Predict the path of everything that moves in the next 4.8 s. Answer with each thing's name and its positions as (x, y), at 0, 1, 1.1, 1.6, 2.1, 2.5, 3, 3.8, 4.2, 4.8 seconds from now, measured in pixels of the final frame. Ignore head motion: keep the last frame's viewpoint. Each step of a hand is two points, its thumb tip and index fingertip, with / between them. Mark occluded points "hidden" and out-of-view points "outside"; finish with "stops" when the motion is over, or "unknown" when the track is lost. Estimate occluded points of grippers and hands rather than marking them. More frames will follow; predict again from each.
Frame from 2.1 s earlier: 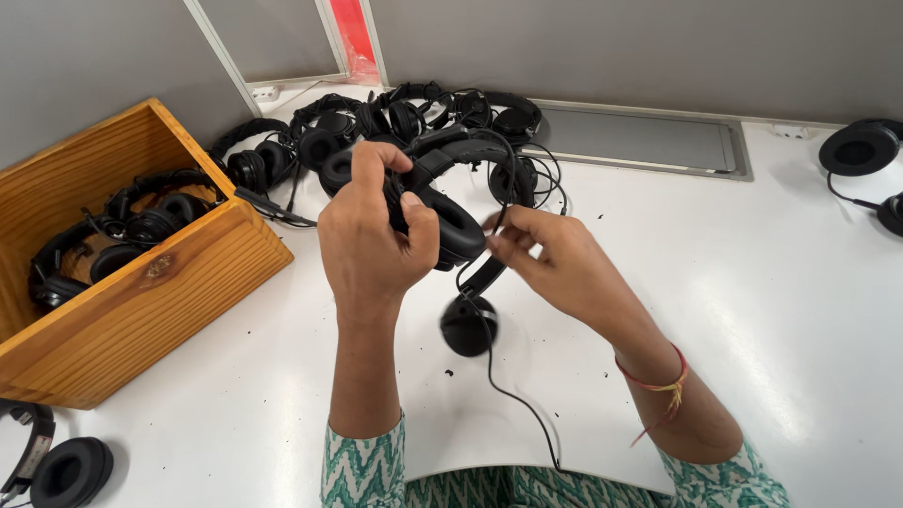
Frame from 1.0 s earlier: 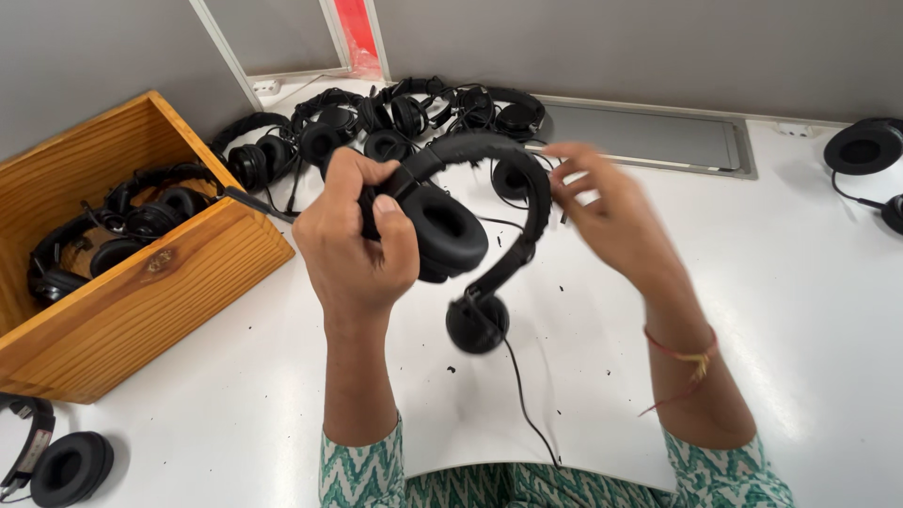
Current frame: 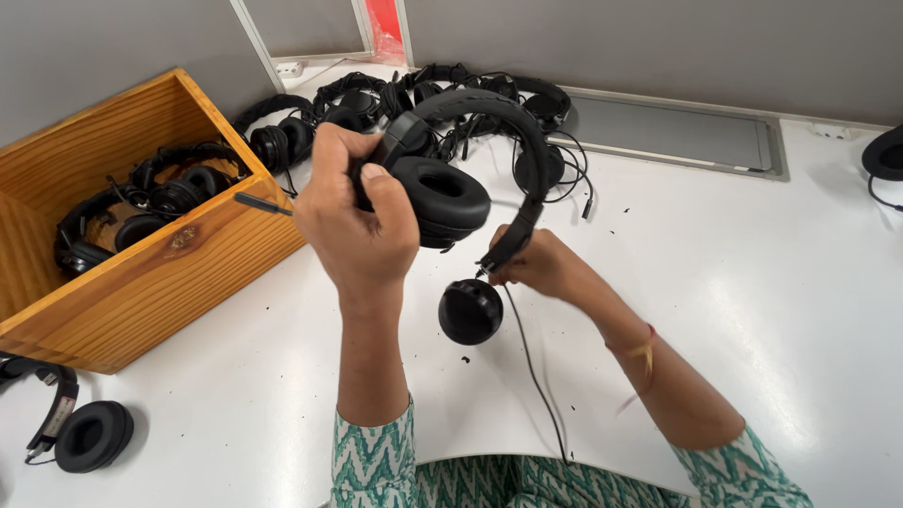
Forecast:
black headset with dangling earcup and USB cable: (456, 202) (429, 178) (430, 179) (426, 184) (423, 182) (428, 186) (440, 158) (413, 146) (423, 154) (450, 172)
left hand: (368, 168)/(377, 154) (346, 163)/(343, 144) (343, 168)/(343, 147) (318, 179)/(332, 151) (315, 181)/(321, 150) (323, 168)/(335, 143) (317, 134)/(353, 117) (273, 149)/(307, 122) (284, 144)/(323, 122) (327, 140)/(351, 116)
right hand: (495, 274)/(496, 267) (418, 365)/(415, 361) (451, 367)/(444, 359) (556, 224)/(552, 218) (452, 377)/(435, 367) (605, 367)/(595, 363) (849, 170)/(859, 161) (729, 110)/(709, 114) (782, 58)/(754, 67) (808, 52)/(780, 68)

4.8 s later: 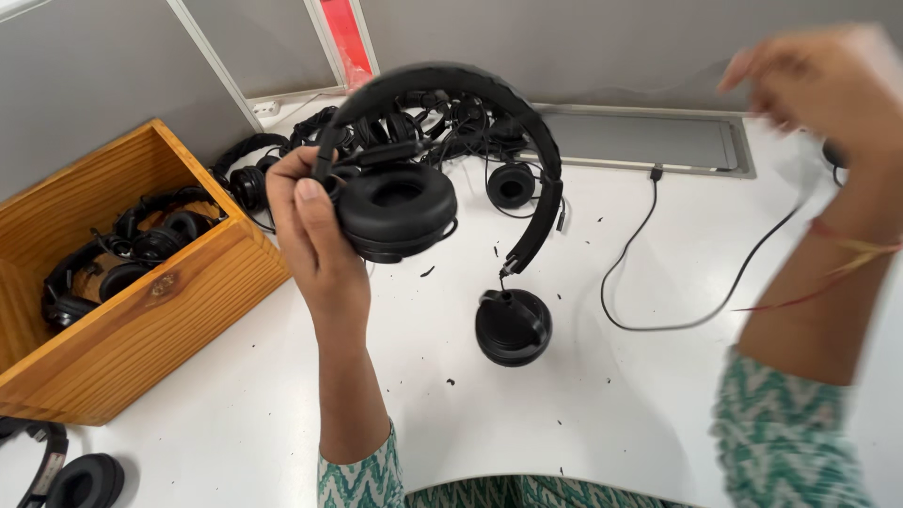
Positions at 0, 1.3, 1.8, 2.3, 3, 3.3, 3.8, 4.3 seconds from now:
black headset with dangling earcup and USB cable: (427, 202) (461, 216) (488, 263) (510, 282) (506, 261) (499, 251) (504, 264) (505, 259)
left hand: (302, 184)/(326, 159) (456, 189)/(431, 167) (521, 279)/(469, 204) (500, 264)/(489, 229) (509, 220)/(484, 188) (506, 212)/(474, 183) (479, 242)/(489, 227) (478, 215)/(487, 237)
right hand: (762, 65)/(739, 81) (498, 263)/(502, 248) (516, 234)/(512, 228) (541, 199)/(517, 190) (568, 204)/(538, 228) (561, 241)/(547, 235) (529, 249)/(518, 235) (518, 224)/(508, 194)

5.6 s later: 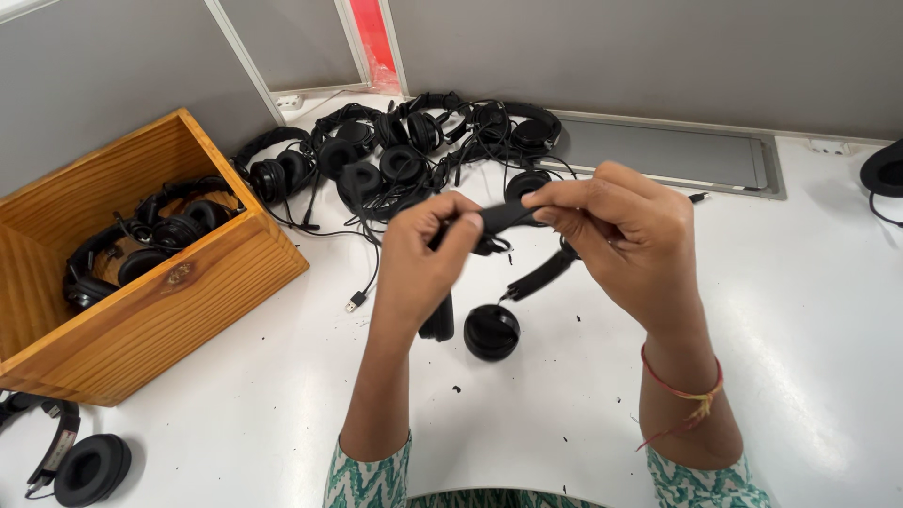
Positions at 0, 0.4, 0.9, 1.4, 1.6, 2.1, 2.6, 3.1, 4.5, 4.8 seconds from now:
black headset with dangling earcup and USB cable: (487, 251) (504, 271) (511, 274) (500, 266) (475, 248) (471, 240) (451, 222) (448, 215) (410, 206) (402, 203)
left hand: (478, 216)/(484, 232) (517, 249)/(504, 253) (523, 254)/(518, 226) (502, 235)/(507, 227) (468, 203)/(478, 197) (443, 191)/(456, 187) (385, 182)/(405, 177) (369, 183)/(386, 169) (286, 177)/(315, 166) (271, 180)/(305, 168)
right hand: (538, 207)/(538, 194) (527, 192)/(536, 175) (535, 229)/(526, 231) (546, 187)/(537, 182) (595, 186)/(589, 182) (489, 270)/(477, 224) (492, 288)/(463, 224) (553, 215)/(573, 214) (840, 189)/(762, 197) (778, 296)/(720, 298)

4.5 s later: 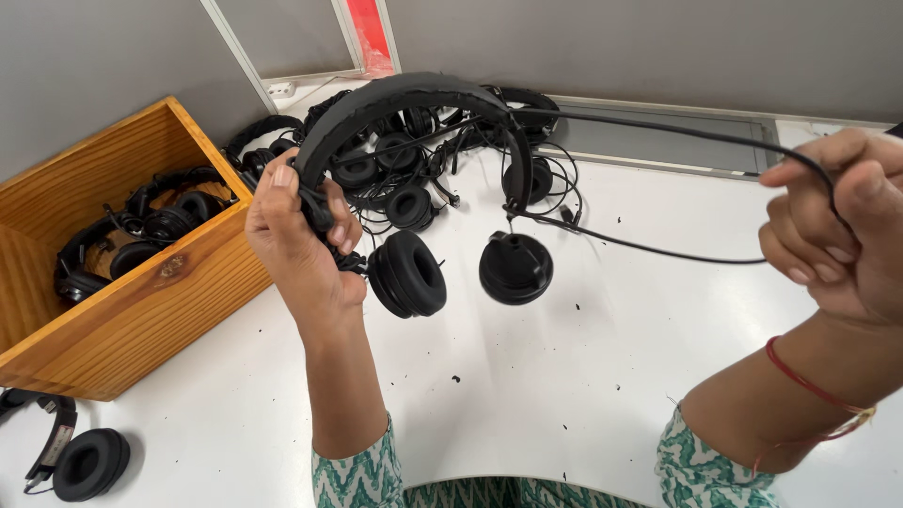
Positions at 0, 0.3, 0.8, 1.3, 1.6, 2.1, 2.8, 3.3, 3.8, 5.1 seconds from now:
black headset with dangling earcup and USB cable: (412, 198) (404, 194) (370, 184) (407, 190) (435, 199) (488, 214) (489, 230) (524, 272) (531, 286) (450, 225)
left hand: (285, 169)/(315, 157) (270, 172)/(304, 159) (237, 176)/(265, 165) (290, 180)/(303, 203) (327, 178)/(339, 203) (431, 196)/(434, 200) (534, 249)/(492, 184) (562, 271)/(540, 227) (557, 291)/(557, 251) (429, 193)/(412, 179)
right hand: (857, 177)/(773, 186) (791, 288)/(729, 289) (790, 173)/(804, 194) (755, 113)/(755, 112) (711, 128)/(702, 114) (470, 247)/(463, 202) (550, 236)/(551, 220) (565, 207)/(586, 194) (550, 207)/(559, 195) (485, 320)/(484, 283)

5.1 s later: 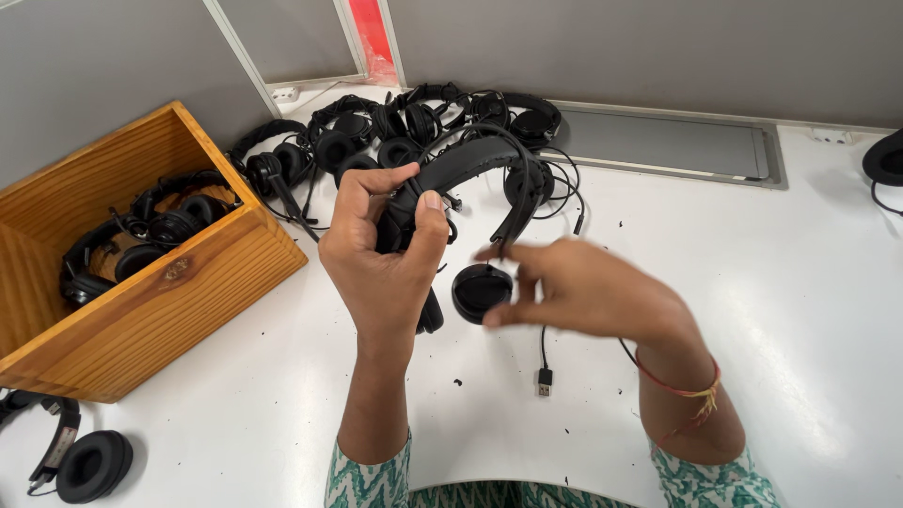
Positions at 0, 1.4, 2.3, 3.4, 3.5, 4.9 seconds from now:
black headset with dangling earcup and USB cable: (451, 226) (446, 231) (443, 224) (492, 240) (498, 245) (522, 294)
left hand: (431, 194)/(414, 180) (411, 197)/(397, 179) (409, 195)/(392, 175) (485, 231)/(462, 204) (491, 235)/(469, 205) (553, 296)/(533, 251)
right hand: (487, 321)/(486, 284) (609, 265)/(593, 245) (501, 342)/(458, 251) (522, 259)/(503, 199) (515, 266)/(490, 194) (561, 252)/(567, 244)

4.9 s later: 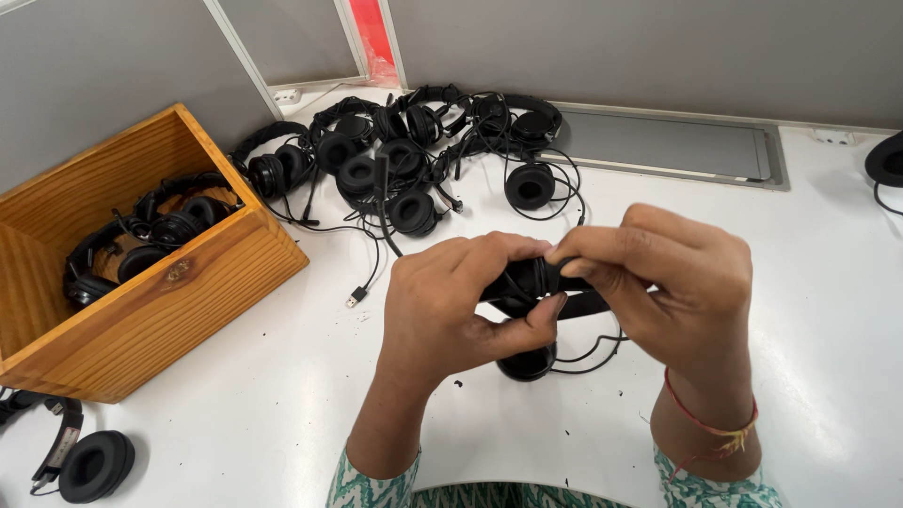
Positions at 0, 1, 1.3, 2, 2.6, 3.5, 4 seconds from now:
black headset with dangling earcup and USB cable: (525, 294) (524, 283) (489, 255) (488, 244) (490, 252) (521, 278) (526, 287)
left hand: (555, 296)/(536, 250) (551, 292)/(560, 278) (497, 240)/(477, 213) (481, 227)/(459, 200) (511, 241)/(486, 203) (541, 280)/(519, 257) (548, 285)/(544, 257)
right hand: (564, 252)/(570, 244) (563, 241)/(556, 246) (634, 186)/(642, 166) (502, 248)/(498, 207) (558, 262)/(543, 245) (545, 221)/(565, 215) (540, 216)/(547, 211)

